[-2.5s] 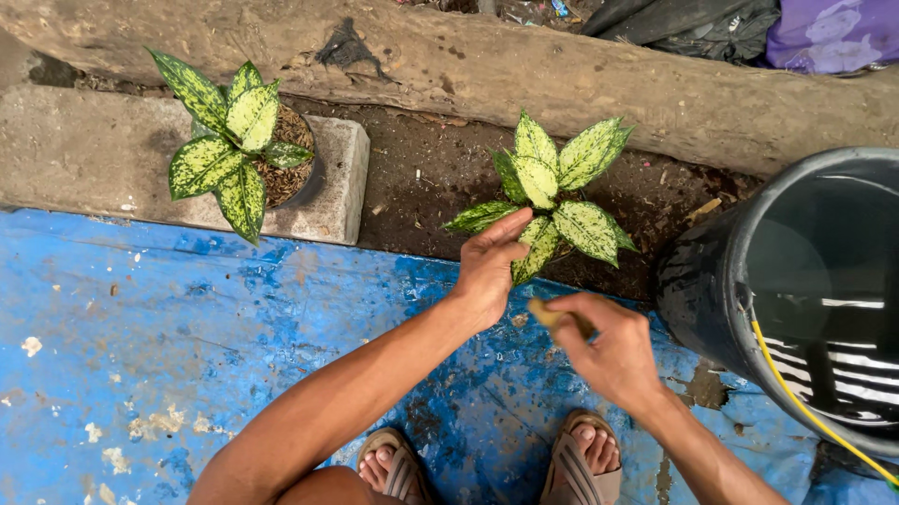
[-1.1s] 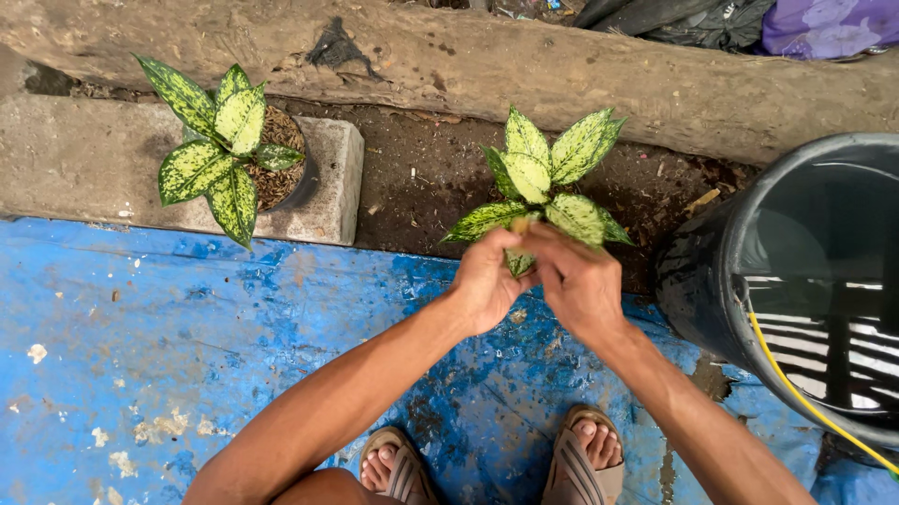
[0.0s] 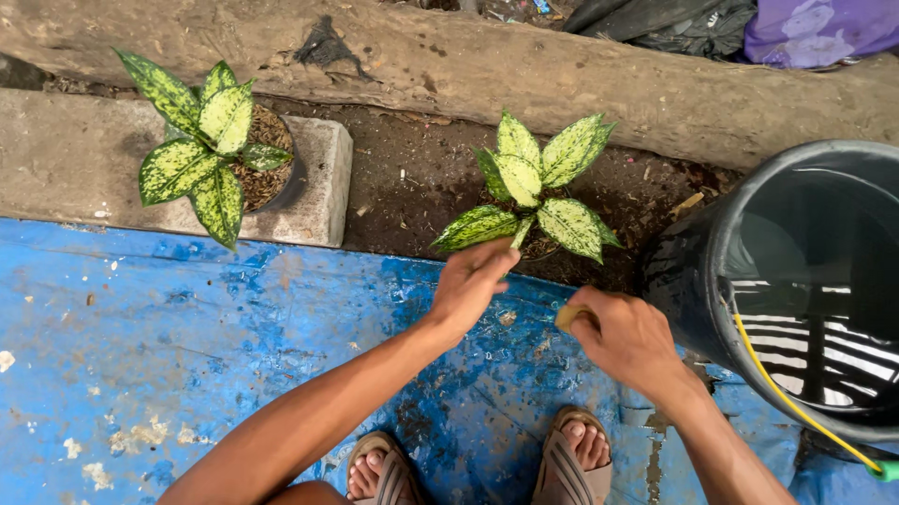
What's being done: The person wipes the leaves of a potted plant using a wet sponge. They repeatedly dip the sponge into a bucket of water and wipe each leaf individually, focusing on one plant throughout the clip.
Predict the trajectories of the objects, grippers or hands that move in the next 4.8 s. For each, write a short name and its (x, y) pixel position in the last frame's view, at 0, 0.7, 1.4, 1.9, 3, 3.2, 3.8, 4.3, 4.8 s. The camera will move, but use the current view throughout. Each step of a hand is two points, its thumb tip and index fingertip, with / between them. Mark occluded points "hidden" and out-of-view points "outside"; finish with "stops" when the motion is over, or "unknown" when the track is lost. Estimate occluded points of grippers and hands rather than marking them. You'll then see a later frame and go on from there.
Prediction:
yellow sponge: (570, 317) (554, 273) (552, 355) (567, 314) (507, 225) (495, 250) (482, 289) (570, 303) (551, 224)
left hand: (510, 257)/(509, 242) (482, 272)/(458, 238) (468, 261)/(480, 270) (514, 238)/(508, 208) (506, 248)/(516, 224) (486, 225)/(512, 229) (491, 222)/(504, 223) (532, 277)/(526, 217) (507, 227)/(513, 209)
right hand: (580, 315)/(572, 309) (564, 263)/(575, 277) (563, 347)/(549, 328) (583, 313)/(570, 283) (533, 265)/(513, 232) (526, 266)/(506, 245) (503, 307)/(494, 294) (587, 301)/(585, 283) (560, 233)/(570, 201)

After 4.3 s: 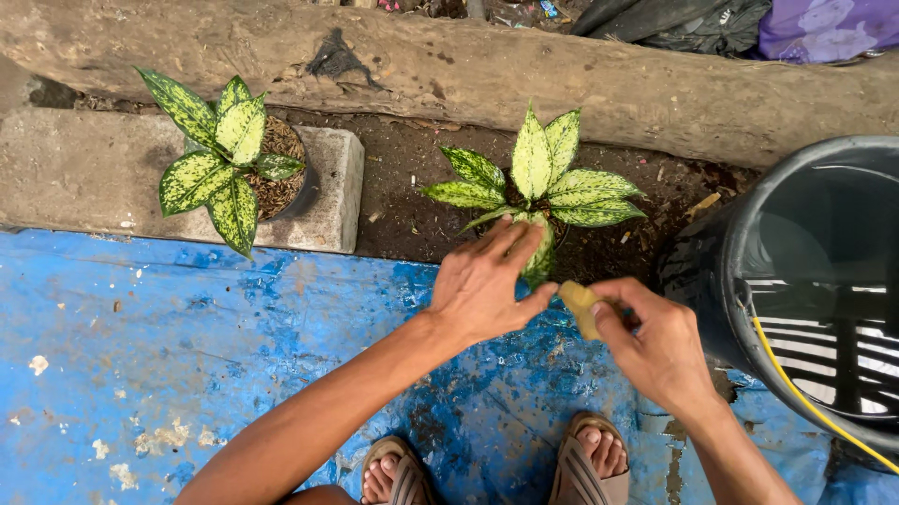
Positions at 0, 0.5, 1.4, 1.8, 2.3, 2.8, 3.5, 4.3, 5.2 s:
yellow sponge: (582, 307) (561, 227) (508, 234) (525, 240) (508, 252) (487, 253) (588, 272) (584, 263) (573, 292)
left hand: (542, 280)/(536, 221) (517, 231)/(524, 212) (495, 217)/(510, 223) (494, 217)/(496, 220) (498, 227)/(510, 229) (471, 206)/(501, 228) (504, 234)/(504, 215) (469, 290)/(462, 241) (472, 271)/(486, 271)
right hand: (599, 304)/(597, 286) (571, 236)/(581, 204) (527, 244)/(526, 223) (534, 241)/(534, 227) (533, 264)/(528, 245) (507, 276)/(499, 254) (595, 275)/(597, 257) (588, 267)/(594, 245) (582, 291)/(577, 285)

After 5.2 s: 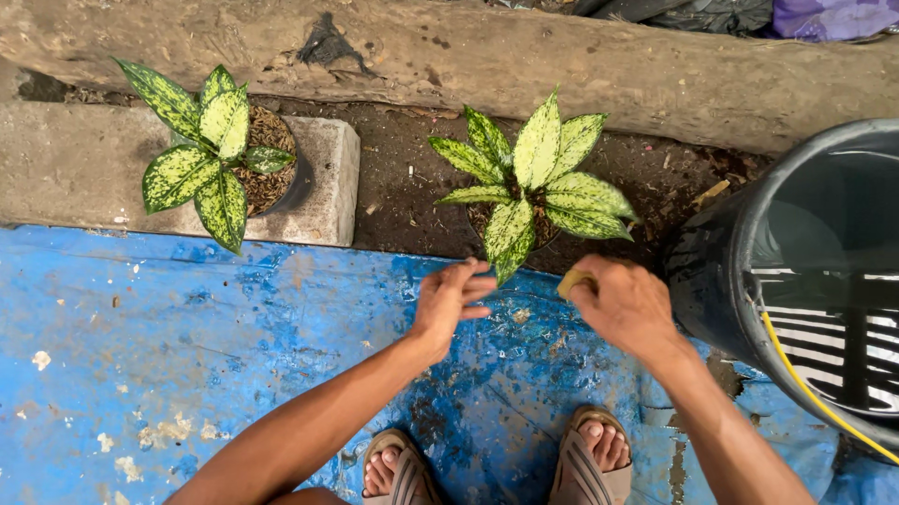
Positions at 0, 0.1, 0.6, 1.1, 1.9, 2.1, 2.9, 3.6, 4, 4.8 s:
yellow sponge: (573, 283) (572, 277) hidden hidden hidden (494, 272) (552, 313) (538, 229) (532, 237) (526, 252)
left hand: (470, 262)/(485, 262) (482, 257)/(504, 260) (515, 260)/(520, 242) (515, 266)/(523, 235) (456, 220)/(522, 225) (453, 213)/(522, 222) (511, 282)/(485, 231) (501, 234)/(492, 268) (508, 241)/(502, 239) (498, 229)/(516, 221)
right hand: (582, 283)/(577, 276) (585, 272)/(581, 258) (539, 260)/(524, 239) (531, 261)/(528, 256) (523, 274)/(510, 262) (520, 270)/(508, 264) (569, 322)/(561, 305) (541, 233)/(547, 213) (528, 231)/(522, 225) (536, 239)/(528, 244)

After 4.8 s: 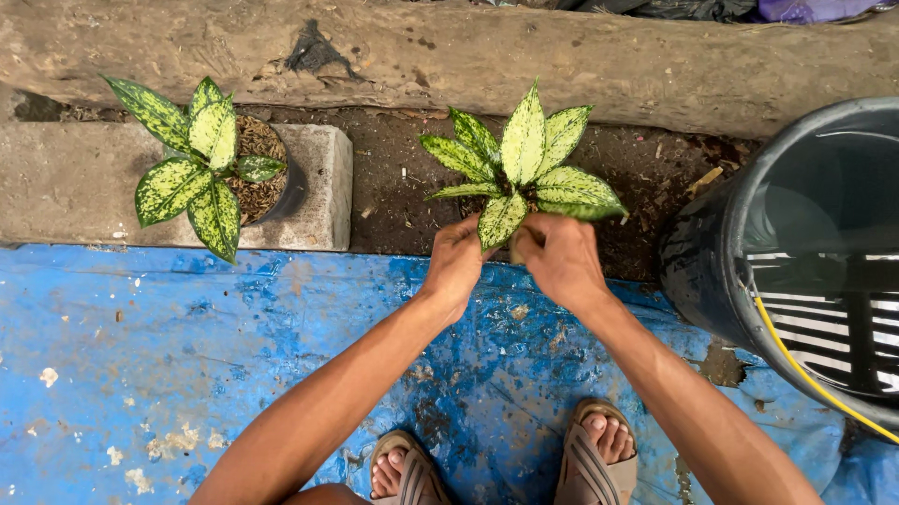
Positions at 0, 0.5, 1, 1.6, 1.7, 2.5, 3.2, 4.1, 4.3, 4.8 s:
yellow sponge: (520, 250) (533, 258) (508, 260) (478, 263) (475, 266) (579, 276) (548, 281) (558, 318) (549, 336) (518, 297)
left hand: (491, 227)/(508, 219) (474, 231)/(488, 218) (495, 230)/(511, 227) (450, 216)/(496, 226) (461, 222)/(503, 230) (483, 269)/(487, 256) (448, 200)/(456, 195) (496, 238)/(502, 246) (518, 235)/(526, 241) (514, 234)/(522, 218)
right hand: (528, 236)/(521, 242) (538, 234)/(524, 240) (522, 227)/(518, 219) (505, 285)/(486, 266) (502, 294)/(479, 276) (585, 274)/(586, 248) (559, 269)/(558, 257) (565, 301)/(555, 296) (552, 319)/(537, 321) (516, 312)/(497, 267)

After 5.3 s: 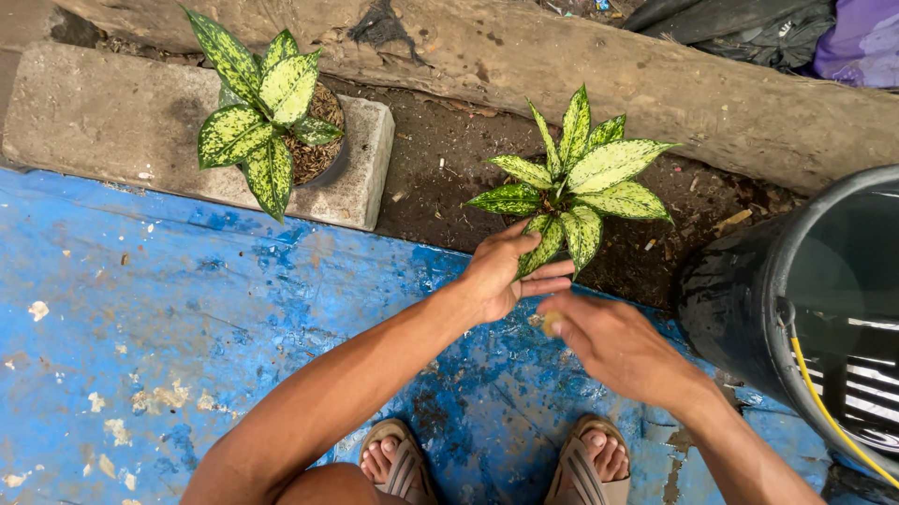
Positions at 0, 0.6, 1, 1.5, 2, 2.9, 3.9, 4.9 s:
yellow sponge: (552, 323) (561, 279) (568, 246) (539, 233) (539, 241) (537, 257) (618, 318) (562, 279)
left hand: (533, 235)/(530, 220) (542, 227)/(546, 212) (536, 254)/(549, 224) (537, 255)/(550, 219) (517, 231)/(543, 235) (492, 205)/(545, 224) (539, 256)/(537, 219) (534, 245)/(543, 229)
right hand: (557, 326)/(546, 315) (574, 249)/(570, 243) (578, 257)/(570, 225) (560, 256)/(549, 235) (570, 259)/(545, 241) (559, 281)/(544, 271) (609, 327)/(624, 313) (573, 276)/(568, 268)

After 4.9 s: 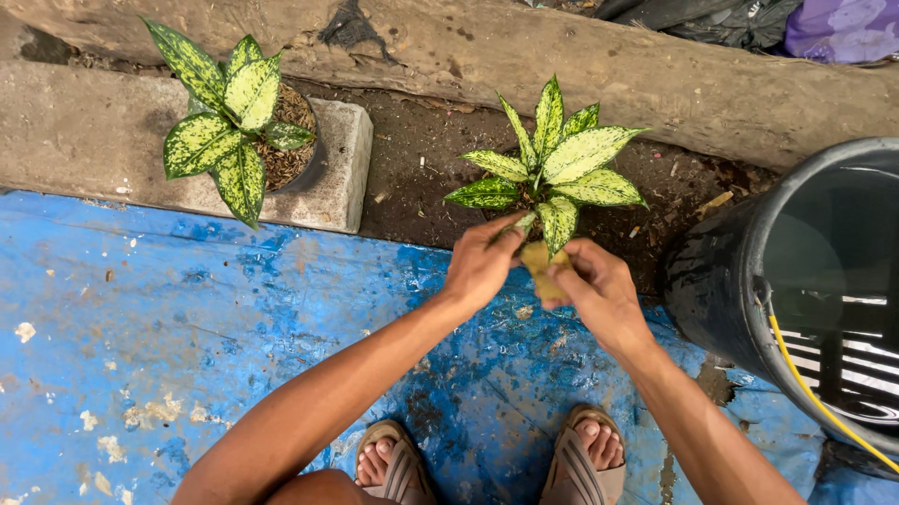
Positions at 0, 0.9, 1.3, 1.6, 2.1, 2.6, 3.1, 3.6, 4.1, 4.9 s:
yellow sponge: (544, 271) (522, 214) (502, 243) (485, 261) (554, 310) (641, 291) (609, 268) (535, 226) (561, 209) (548, 214)
left hand: (516, 238)/(524, 222) (511, 236)/(525, 214) (492, 202)/(521, 216) (479, 198)/(525, 211) (508, 252)/(512, 217) (541, 240)/(547, 240) (550, 231)/(547, 234) (531, 242)/(541, 230) (528, 242)/(537, 228) (527, 246)/(533, 226)
right hand: (554, 266)/(550, 259) (543, 239)/(538, 235) (525, 257)/(517, 240) (508, 279)/(499, 267) (571, 312)/(559, 296) (672, 301)/(665, 280) (631, 265)/(627, 249) (561, 236)/(546, 212) (576, 224)/(566, 201) (569, 230)/(557, 207)

